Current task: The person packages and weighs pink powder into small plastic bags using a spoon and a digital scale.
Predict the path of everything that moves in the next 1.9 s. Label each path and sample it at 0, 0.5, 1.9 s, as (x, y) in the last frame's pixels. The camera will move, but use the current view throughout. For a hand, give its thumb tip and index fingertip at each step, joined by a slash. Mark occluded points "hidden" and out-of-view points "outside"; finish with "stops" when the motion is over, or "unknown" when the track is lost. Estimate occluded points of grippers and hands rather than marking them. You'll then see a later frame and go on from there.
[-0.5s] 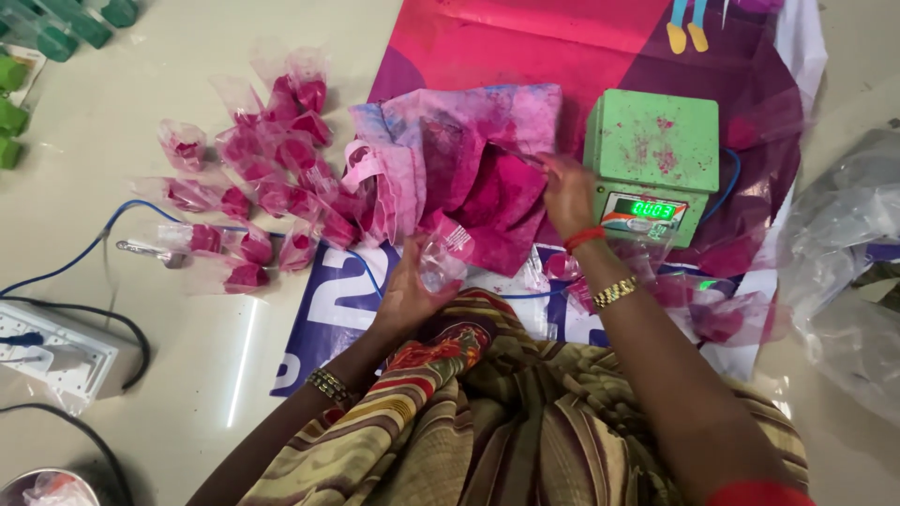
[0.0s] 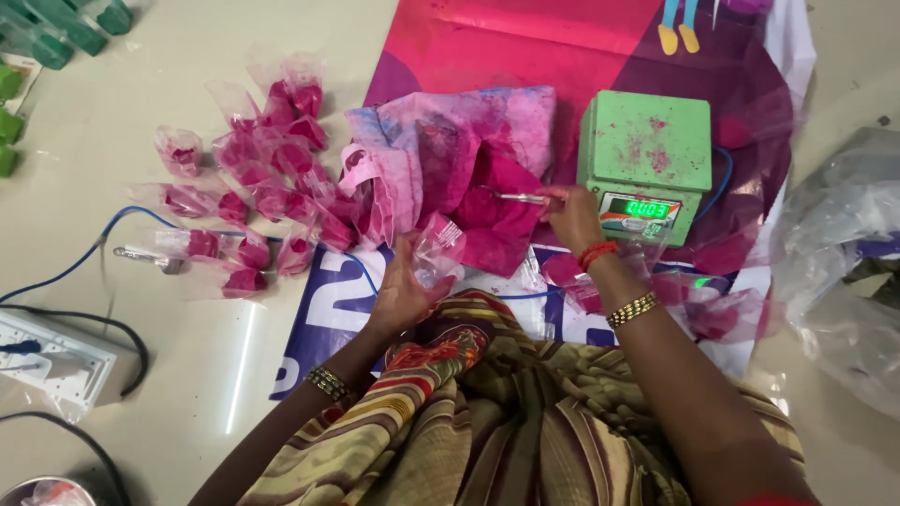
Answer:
metal spoon: (517, 198) (518, 212) (528, 152)
small clear plastic bag: (437, 249) (435, 228) (480, 168)
left hand: (455, 280)/(423, 235) (453, 252)/(416, 209) (497, 193)/(461, 157)
right hand: (549, 202)/(536, 193) (545, 213)/(535, 207) (576, 155)/(545, 142)

